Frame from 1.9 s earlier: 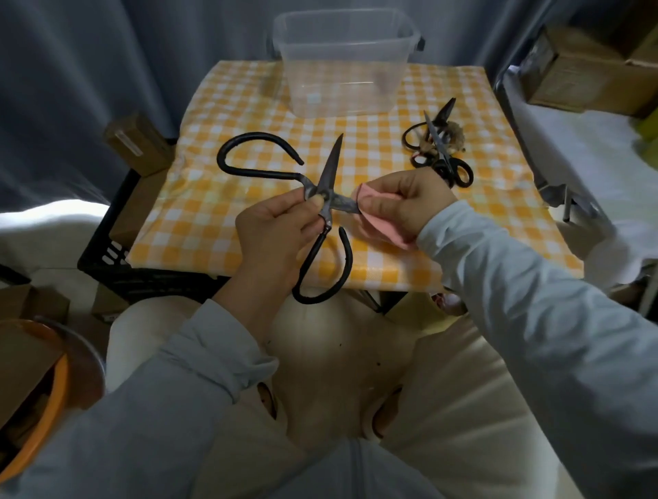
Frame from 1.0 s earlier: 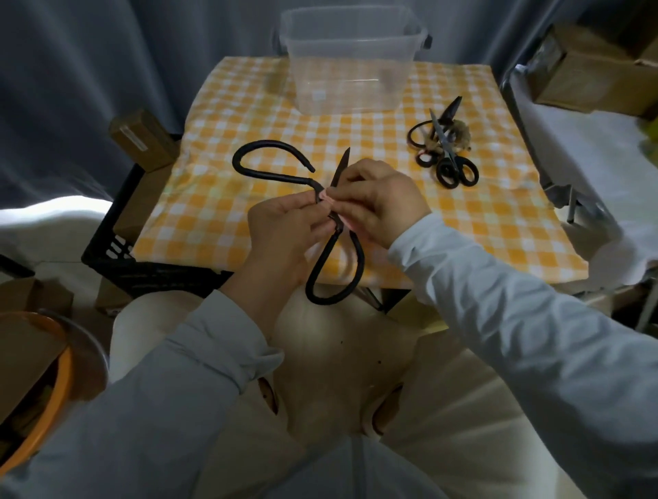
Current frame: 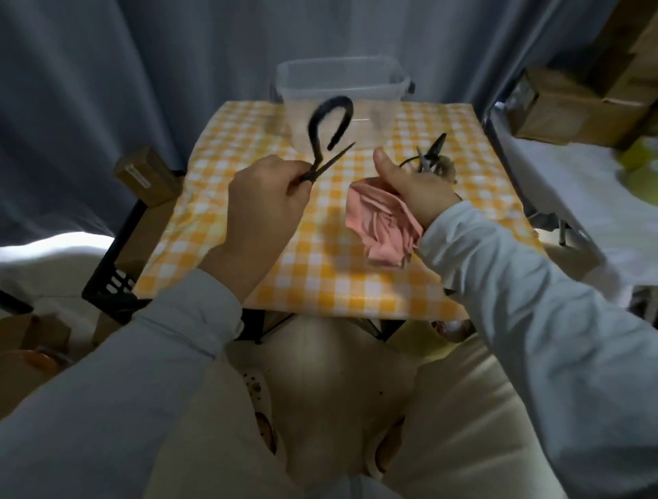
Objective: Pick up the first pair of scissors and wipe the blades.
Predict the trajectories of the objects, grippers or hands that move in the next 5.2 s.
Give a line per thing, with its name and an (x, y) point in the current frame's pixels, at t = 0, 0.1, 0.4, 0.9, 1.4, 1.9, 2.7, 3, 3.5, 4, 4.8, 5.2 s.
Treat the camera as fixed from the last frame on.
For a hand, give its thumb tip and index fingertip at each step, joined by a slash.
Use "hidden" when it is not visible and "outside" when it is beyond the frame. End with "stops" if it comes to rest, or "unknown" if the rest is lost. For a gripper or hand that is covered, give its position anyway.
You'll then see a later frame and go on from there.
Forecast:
large black loop-handled scissors: (313, 173) (321, 178) (318, 195) (300, 209) (312, 233) (310, 242) (315, 249) (321, 246) (318, 248) (313, 243) stops
pink cloth: (382, 220) (385, 228) (390, 247) (386, 292) (356, 205) (327, 243) (343, 248) (344, 254) (338, 248) (353, 248) (364, 251) (367, 248)
left hand: (306, 179)/(309, 164) (307, 183)/(312, 173) (307, 203)/(309, 178) (295, 210)/(298, 209) (309, 235)/(306, 231) (310, 238)/(311, 237) (311, 249)/(312, 247) (322, 245)/(321, 243) (326, 254)/(313, 246) (319, 246)/(303, 242) (314, 242)/(300, 238) (315, 242)/(301, 239)
right hand: (363, 155)/(356, 196) (376, 137)/(341, 202) (355, 208)/(341, 213) (349, 240)/(340, 248) (361, 214)/(354, 172) (317, 246)/(311, 223) (325, 248)/(329, 231) (333, 249)/(332, 241) (334, 229)/(346, 223) (326, 237)/(337, 238) (333, 245)/(331, 235) (337, 216)/(338, 217)

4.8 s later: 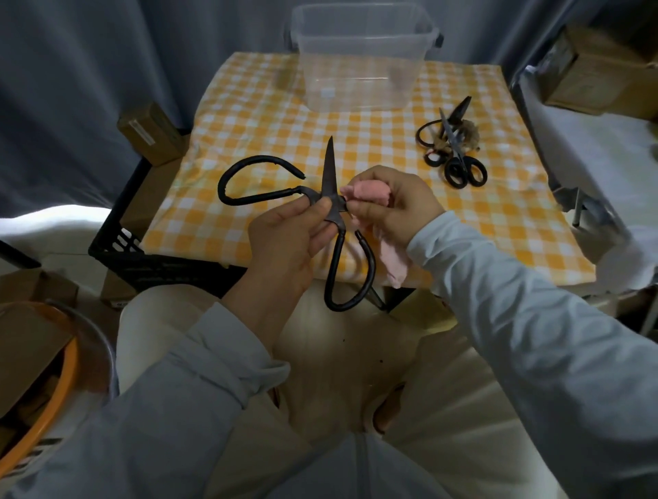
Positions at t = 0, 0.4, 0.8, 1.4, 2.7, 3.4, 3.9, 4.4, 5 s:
large black loop-handled scissors: (330, 200) (329, 199) (332, 197) (339, 202) (331, 201) (339, 209) (345, 200) (338, 195) (331, 194)
pink cloth: (380, 214) (384, 211) (385, 223) (402, 229) (393, 224) (387, 232) (379, 200) (385, 220) (396, 215)
left hand: (329, 201)/(314, 198) (330, 201)/(314, 198) (333, 199)/(318, 196) (339, 204)/(323, 200) (332, 204)/(316, 202) (338, 213)/(336, 208) (348, 203)/(346, 198) (343, 197)/(337, 191) (333, 195)/(324, 192)
right hand: (348, 206)/(347, 195) (355, 175)/(356, 176) (351, 204)/(355, 193) (375, 209)/(366, 200) (391, 185)/(387, 180) (365, 215)/(356, 204) (372, 180)/(368, 183) (359, 197)/(360, 189) (375, 183)/(371, 183)

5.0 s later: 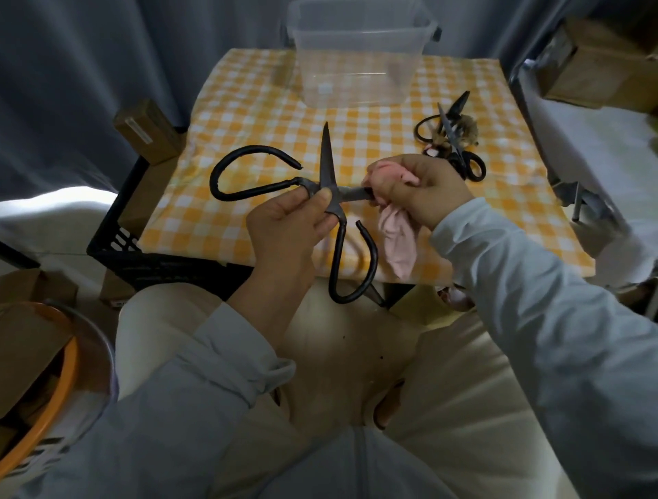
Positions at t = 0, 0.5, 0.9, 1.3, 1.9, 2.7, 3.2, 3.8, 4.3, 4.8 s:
large black loop-handled scissors: (329, 190) (341, 194) (332, 191) (332, 194) (333, 191) (332, 192) (328, 193) (330, 201) (338, 203) (342, 211)
pink cloth: (395, 211) (391, 201) (390, 207) (405, 203) (391, 211) (389, 209) (405, 212) (412, 213) (364, 210) (364, 208)
left hand: (331, 191)/(322, 188) (345, 198)/(336, 195) (334, 195)/(320, 193) (335, 196)/(325, 193) (335, 194)/(324, 188) (337, 192)/(326, 188) (332, 196)/(322, 193) (332, 205)/(323, 202) (341, 203)/(345, 200) (337, 206)/(338, 205)
right hand: (373, 178)/(369, 179) (380, 165)/(377, 169) (376, 186)/(375, 168) (411, 163)/(410, 174) (372, 195)/(368, 164) (372, 195)/(369, 177) (419, 166)/(412, 184) (407, 173)/(403, 162) (349, 210)/(341, 193) (351, 193)/(351, 184)

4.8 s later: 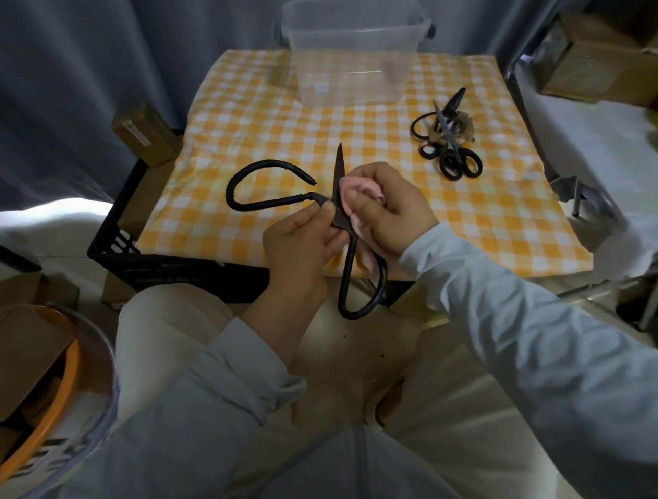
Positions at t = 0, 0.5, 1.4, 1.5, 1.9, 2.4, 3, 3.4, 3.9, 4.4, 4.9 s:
large black loop-handled scissors: (337, 209) (341, 209) (340, 215) (335, 214) (355, 213) (356, 211) (355, 209) (351, 206) (348, 205) (351, 216) (348, 221)
pink cloth: (360, 206) (367, 204) (365, 217) (388, 233) (380, 181) (399, 208) (392, 216) (373, 195) (379, 200) (379, 194) (379, 209)
left hand: (332, 204)/(334, 203) (334, 204)/(334, 202) (331, 208)/(334, 208) (324, 208)/(329, 207) (350, 214)/(352, 219) (356, 220)/(344, 206) (359, 218)/(355, 204) (357, 213)/(349, 195) (353, 212)/(350, 200) (355, 222)/(347, 211) (350, 229)/(341, 217)
right hand: (346, 191)/(346, 182) (349, 174)/(349, 179) (357, 213)/(344, 205) (371, 217)/(361, 211) (371, 162)/(361, 167) (391, 128)/(363, 196) (381, 174)/(360, 197) (353, 198)/(357, 194) (362, 200)/(359, 188) (355, 211)/(358, 186) (381, 151)/(359, 188)

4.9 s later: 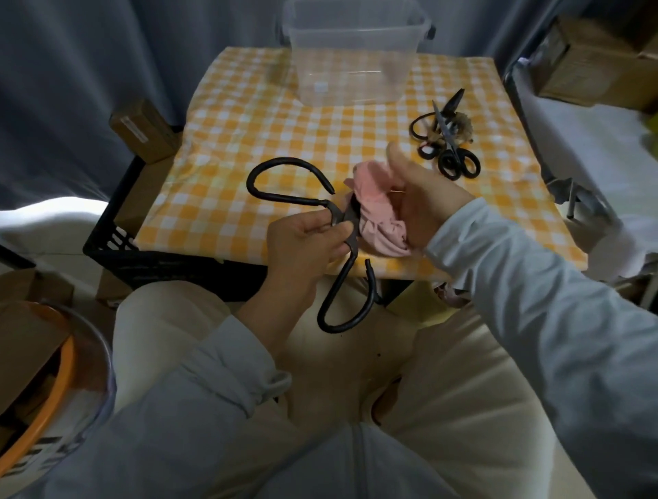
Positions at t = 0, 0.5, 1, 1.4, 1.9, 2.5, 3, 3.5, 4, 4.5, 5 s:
large black loop-handled scissors: (347, 219) (357, 219) (359, 216) (359, 220) (363, 221) (339, 227) (347, 215) (359, 215) (356, 221) (361, 228) (362, 218)
pink cloth: (378, 208) (376, 193) (376, 187) (378, 196) (380, 198) (416, 198) (380, 203) (377, 200) (388, 194) (390, 211) (381, 206)
left hand: (350, 228)/(341, 216) (362, 229)/(363, 213) (364, 228)/(355, 208) (365, 229)/(364, 211) (365, 230)/(356, 212) (335, 227)/(330, 217) (341, 219)/(331, 201) (358, 223)/(342, 204) (353, 228)/(348, 213) (357, 234)/(346, 216) (369, 223)/(378, 213)
right hand: (381, 150)/(359, 187) (358, 186)/(358, 194) (359, 179)/(360, 190) (361, 180)/(365, 197) (366, 176)/(373, 190) (415, 145)/(414, 172) (359, 165)/(351, 175) (374, 147)/(374, 164) (393, 135)/(376, 157) (374, 173)/(378, 178) (368, 172)/(375, 184)

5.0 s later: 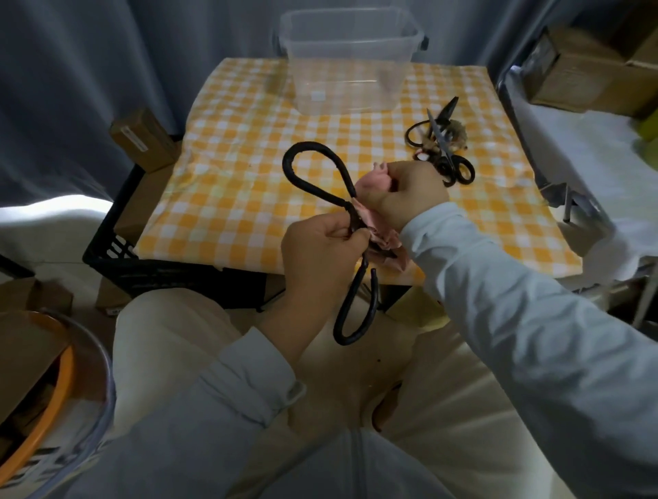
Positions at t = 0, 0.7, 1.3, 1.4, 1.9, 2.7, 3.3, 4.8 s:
large black loop-handled scissors: (359, 224) (360, 232) (365, 233) (366, 232) (359, 231) (353, 222) (349, 216) (338, 215)
pink cloth: (377, 213) (409, 203) (386, 214) (389, 214) (384, 220) (382, 231) (398, 219) (382, 258)
left hand: (366, 230)/(375, 220) (366, 236)/(379, 234) (362, 239)/(351, 224) (364, 237)/(356, 223) (358, 237)/(351, 224) (356, 226)/(357, 211) (348, 221)/(343, 206) (341, 215)/(336, 207)
right hand: (364, 180)/(371, 191) (410, 141)/(407, 156) (369, 167)/(372, 181) (375, 163)/(371, 184) (364, 169)/(363, 198) (357, 214)/(358, 211) (390, 174)/(393, 196) (347, 209)/(337, 217)

